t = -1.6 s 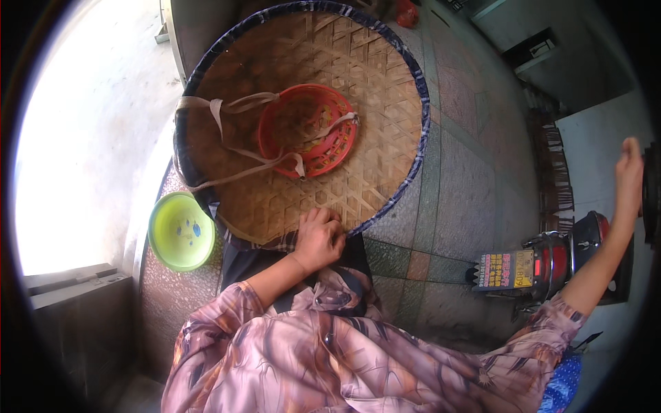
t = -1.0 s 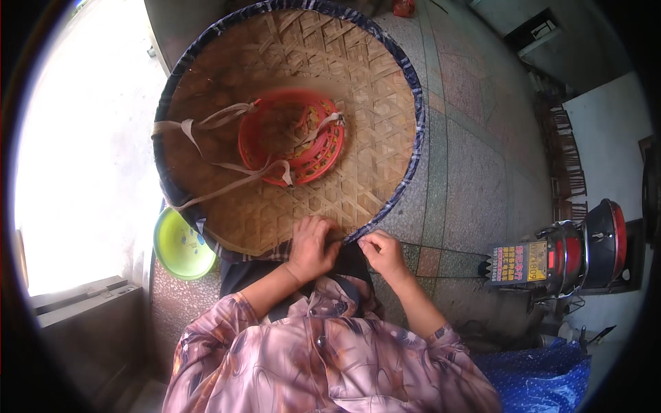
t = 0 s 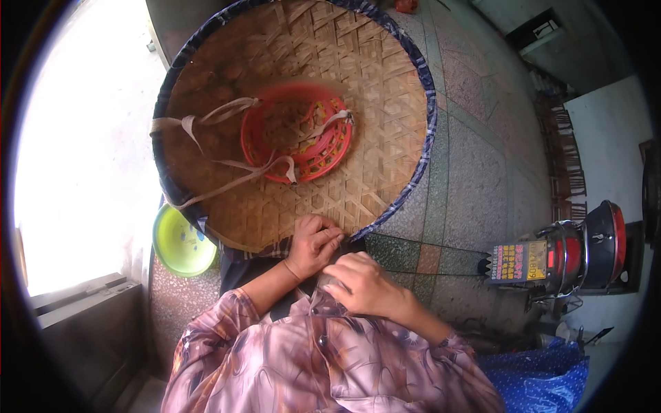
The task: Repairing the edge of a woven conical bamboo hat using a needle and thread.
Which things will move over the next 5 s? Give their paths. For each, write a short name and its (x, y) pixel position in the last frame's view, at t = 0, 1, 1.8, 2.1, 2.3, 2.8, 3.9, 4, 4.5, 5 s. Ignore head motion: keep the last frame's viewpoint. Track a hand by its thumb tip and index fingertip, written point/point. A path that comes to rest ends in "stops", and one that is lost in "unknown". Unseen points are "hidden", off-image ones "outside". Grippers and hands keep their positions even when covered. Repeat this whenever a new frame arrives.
sewing needle with thread: (324, 271) (361, 235) (364, 237) (299, 216) (295, 215) (356, 215) (328, 236) stops
left hand: (341, 245)/(344, 238) (341, 247)/(338, 244) (337, 242)/(336, 239) (301, 211)/(307, 217) (294, 211)/(301, 214) (340, 247)/(335, 234) (313, 226)/(316, 219) (307, 228)/(310, 219) (307, 259)/(315, 246) (314, 261)/(315, 244)
right hand: (331, 285)/(329, 278) (366, 238)/(366, 236) (370, 237)/(366, 236) (377, 231)/(374, 230) (347, 228)/(342, 228) (359, 208)/(356, 209) (341, 252)/(335, 248) (340, 251)/(333, 246) (338, 245)/(332, 238) (336, 246)/(340, 245)

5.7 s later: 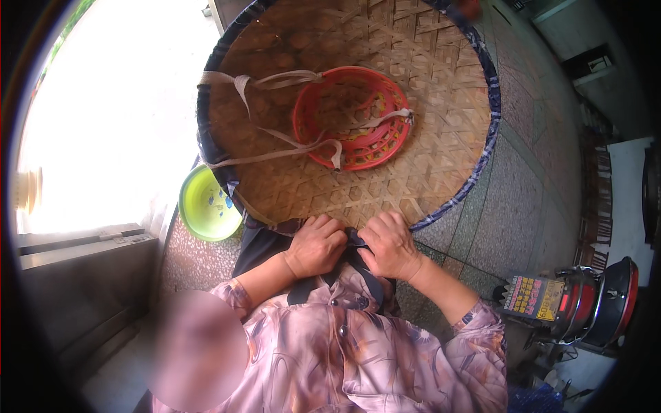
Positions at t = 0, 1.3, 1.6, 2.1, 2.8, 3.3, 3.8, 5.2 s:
sewing needle with thread: (362, 226) (364, 223) (370, 225) (369, 226) (368, 222) (417, 206) (390, 258) (376, 252)
left hand: (341, 248)/(343, 242) (349, 246)/(345, 241) (348, 244)/(344, 240) (350, 246)/(346, 240) (349, 242)/(346, 240) (351, 248)/(364, 237) (369, 247)/(368, 239) (368, 247)/(366, 243)
right hand: (364, 250)/(365, 240) (363, 242)/(368, 238) (370, 246)/(370, 234) (372, 245)/(370, 238) (368, 243)/(373, 238) (408, 227)/(407, 216) (396, 259)/(394, 250) (380, 258)/(378, 257)

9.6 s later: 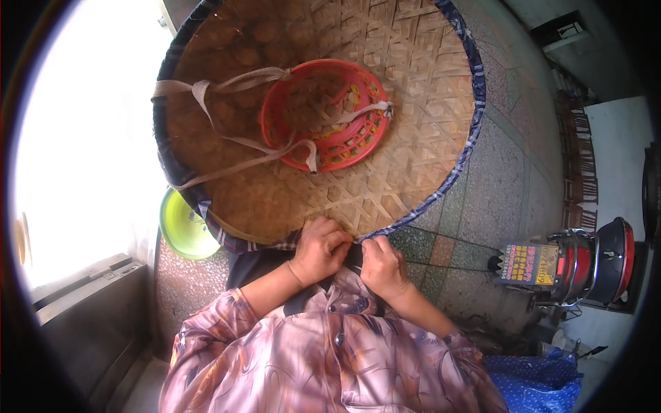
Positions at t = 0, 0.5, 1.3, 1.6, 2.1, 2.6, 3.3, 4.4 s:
woven conical bamboo hat with blue cloth trim: (321, 112) (323, 110) (324, 110) (324, 111) (320, 102) (341, 104) (309, 102) (338, 112)
left hand: (346, 246)/(350, 242) (345, 245)/(349, 241) (346, 245)/(348, 241) (347, 246)/(350, 241) (343, 244)/(347, 238) (348, 239)/(349, 222) (329, 243)/(334, 229) (340, 254)/(346, 236)
right hand: (367, 253)/(366, 248) (363, 247)/(363, 242) (364, 248)/(367, 247) (362, 245)/(364, 245) (353, 229)/(354, 224) (367, 221)/(370, 214) (366, 215)/(368, 210) (372, 229)/(374, 224)

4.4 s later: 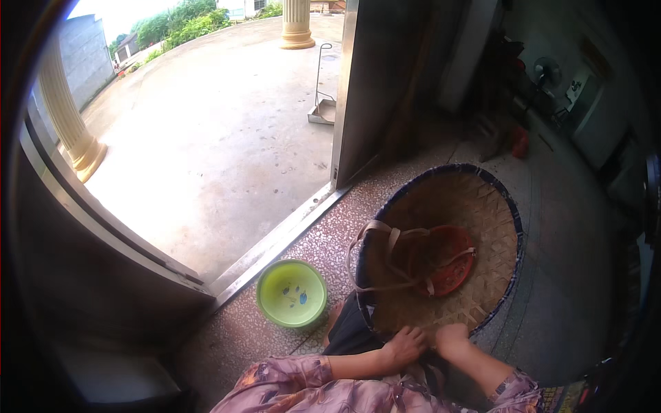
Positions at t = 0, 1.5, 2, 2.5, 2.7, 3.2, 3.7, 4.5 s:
woven conical bamboo hat with blue cloth trim: (441, 256) (430, 252) (426, 251) (437, 252) (430, 251) stops
sewing needle with thread: hidden (489, 256) (635, 273) hidden (501, 348) (450, 352) (446, 352) (463, 344)
left hand: (411, 355)/(421, 343) (442, 348)/(440, 338) (435, 346)/(434, 343) stops
right hand: (439, 344)/(440, 342) (496, 251)/(492, 254) unknown

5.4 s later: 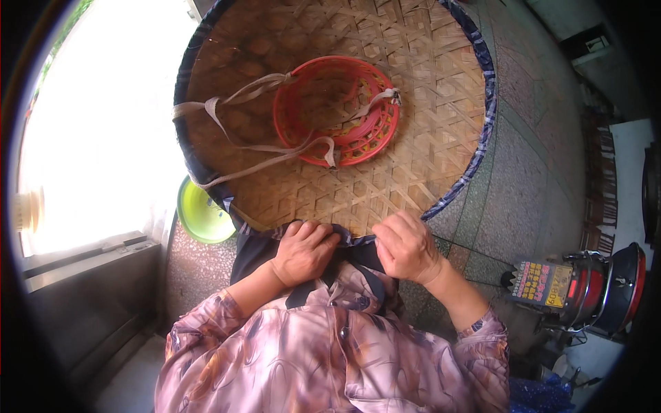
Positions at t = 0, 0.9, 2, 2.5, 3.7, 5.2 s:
sewing needle with thread: (373, 227) (349, 235) (349, 229) (347, 234) (348, 235) (364, 232)
left hand: (329, 251)/(338, 238) (330, 249)/(337, 232) (329, 241)/(329, 235) (326, 240)/(331, 235) (340, 245)/(340, 239) (352, 248)/(352, 239)
right hand: (379, 242)/(375, 233) (354, 245)/(358, 246) (352, 243)/(353, 234) (353, 245)/(352, 239) (352, 245)/(355, 241) (371, 244)/(369, 236)

